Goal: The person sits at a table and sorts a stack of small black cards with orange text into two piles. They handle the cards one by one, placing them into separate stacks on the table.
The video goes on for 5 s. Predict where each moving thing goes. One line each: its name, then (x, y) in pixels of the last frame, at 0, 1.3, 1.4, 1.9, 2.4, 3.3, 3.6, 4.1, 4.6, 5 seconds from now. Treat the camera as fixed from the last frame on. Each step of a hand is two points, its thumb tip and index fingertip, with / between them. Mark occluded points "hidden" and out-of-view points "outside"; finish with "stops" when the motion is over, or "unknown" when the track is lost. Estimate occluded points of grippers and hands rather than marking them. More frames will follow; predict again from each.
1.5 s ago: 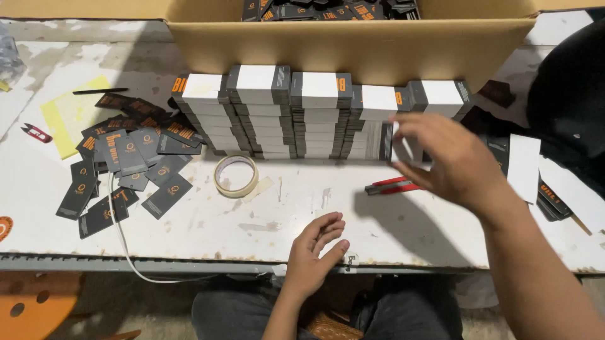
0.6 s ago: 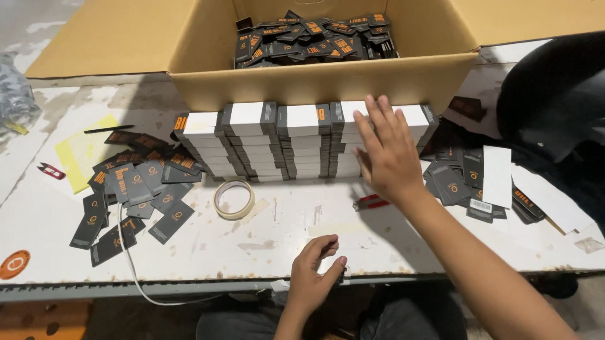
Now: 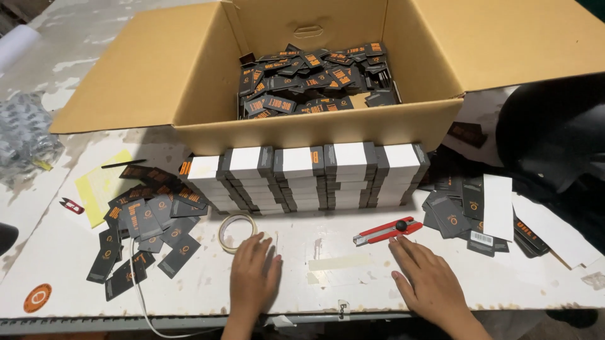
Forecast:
red utility knife: (389, 231) (334, 262) (314, 253) (291, 246) stops
roll of masking tape: (237, 232) (210, 232) stops
left hand: (278, 258)/(270, 240) (239, 245)/(226, 233) (239, 246)/(224, 229) (240, 249)/(230, 232) stops
right hand: (396, 274)/(392, 241) (333, 271)/(334, 251) (313, 263)/(314, 243) (361, 253)/(367, 235) (396, 222)/(391, 208) (408, 211)/(397, 189) (413, 208)/(401, 181) (394, 197)/(387, 175) (368, 202)/(356, 183) (368, 211)/(356, 191)

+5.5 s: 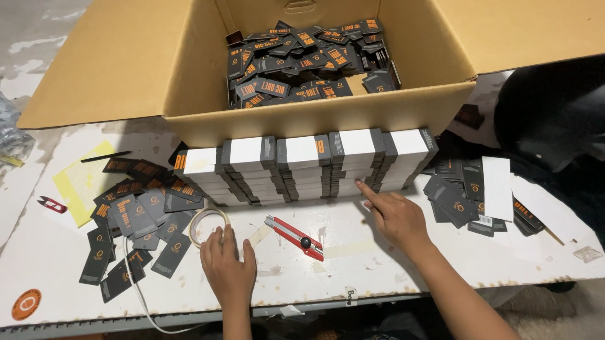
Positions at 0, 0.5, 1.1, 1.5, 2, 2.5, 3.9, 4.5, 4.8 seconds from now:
right hand: (373, 206)/(359, 185) (373, 210)/(357, 189) (363, 214)/(353, 197) (355, 215)/(347, 203) (326, 215)/(317, 205) (327, 215)/(315, 197) (328, 207)/(311, 187) (325, 199)/(311, 177) (325, 199)/(311, 177)

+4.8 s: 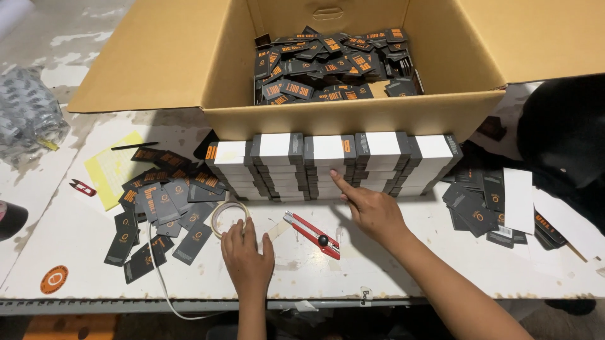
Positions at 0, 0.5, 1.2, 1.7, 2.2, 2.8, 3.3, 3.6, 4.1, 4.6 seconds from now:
right hand: (345, 199)/(334, 176) (348, 191)/(335, 166) (303, 197)/(287, 177) (309, 203)/(288, 182) (311, 207)/(289, 188) (305, 210)/(294, 193) (313, 215)/(297, 199) (310, 215)/(298, 199) (304, 214)/(292, 205) (267, 215)/(263, 207)

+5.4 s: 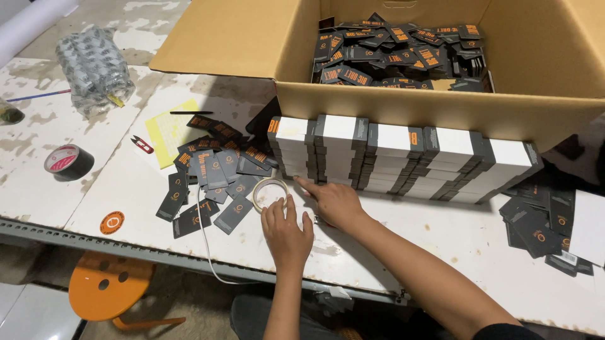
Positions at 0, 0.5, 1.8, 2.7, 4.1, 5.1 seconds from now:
red utility knife: (355, 223) (355, 223) (355, 223) (355, 223) (487, 243) (584, 171)
right hand: (312, 194)/(300, 180) (304, 196)/(294, 180) (302, 192)/(292, 171) (310, 178)/(300, 156) (507, 281)/(503, 263) (512, 177)/(541, 187)

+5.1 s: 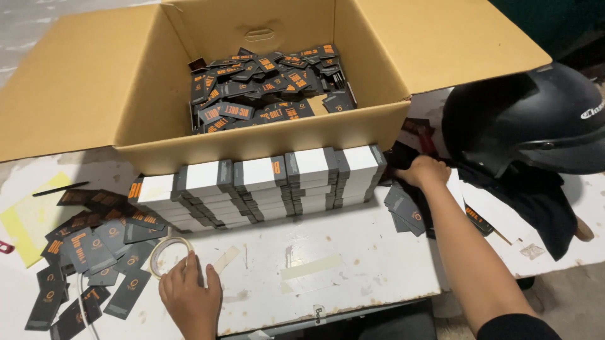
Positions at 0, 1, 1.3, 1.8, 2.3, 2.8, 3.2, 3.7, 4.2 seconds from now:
stack of black cards with orange text: hidden (412, 173) (410, 190) (320, 249) (310, 254) (327, 253) (324, 251) (318, 260) (318, 257)
left hand: (206, 267)/(193, 254) (206, 266)/(193, 253) (200, 268)/(186, 258) (340, 260)/(314, 237) (315, 238)/(321, 236) (319, 241)/(336, 253) (324, 247)/(329, 234) (315, 249)/(319, 241) (321, 254)/(316, 239)
right hand: (389, 171)/(414, 172) (421, 190)/(416, 184) (408, 207)/(408, 201) (323, 268)/(326, 236) (330, 304)/(310, 232) (328, 279)/(320, 215) (328, 279)/(316, 213) (323, 286)/(308, 219) (318, 290)/(299, 228)

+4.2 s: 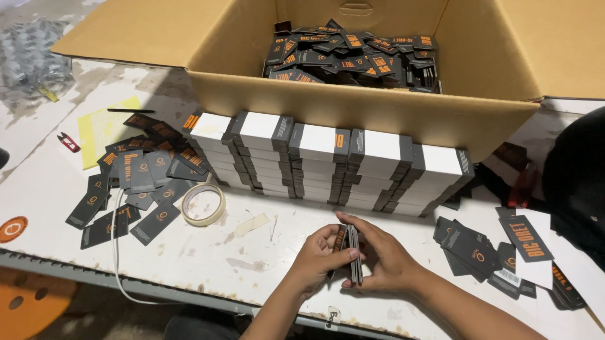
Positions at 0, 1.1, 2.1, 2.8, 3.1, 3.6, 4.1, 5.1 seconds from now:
stack of black cards with orange text: (352, 253) (346, 250) (338, 238) (338, 237) (339, 241) (344, 244) (345, 253) (355, 233)
left hand: (356, 252)/(354, 233) (350, 246)/(347, 232) (333, 227)/(327, 221) (330, 224)/(328, 221) (334, 228)/(336, 222) (343, 235)/(335, 223) (353, 244)/(346, 232) (307, 222)/(318, 231)
right hand: (341, 289)/(342, 215) (352, 289)/(345, 220) (341, 259)/(345, 234) (349, 250)/(346, 235) (350, 259)/(346, 239) (341, 258)/(361, 249) (345, 273)/(364, 269) (361, 248)/(372, 258)

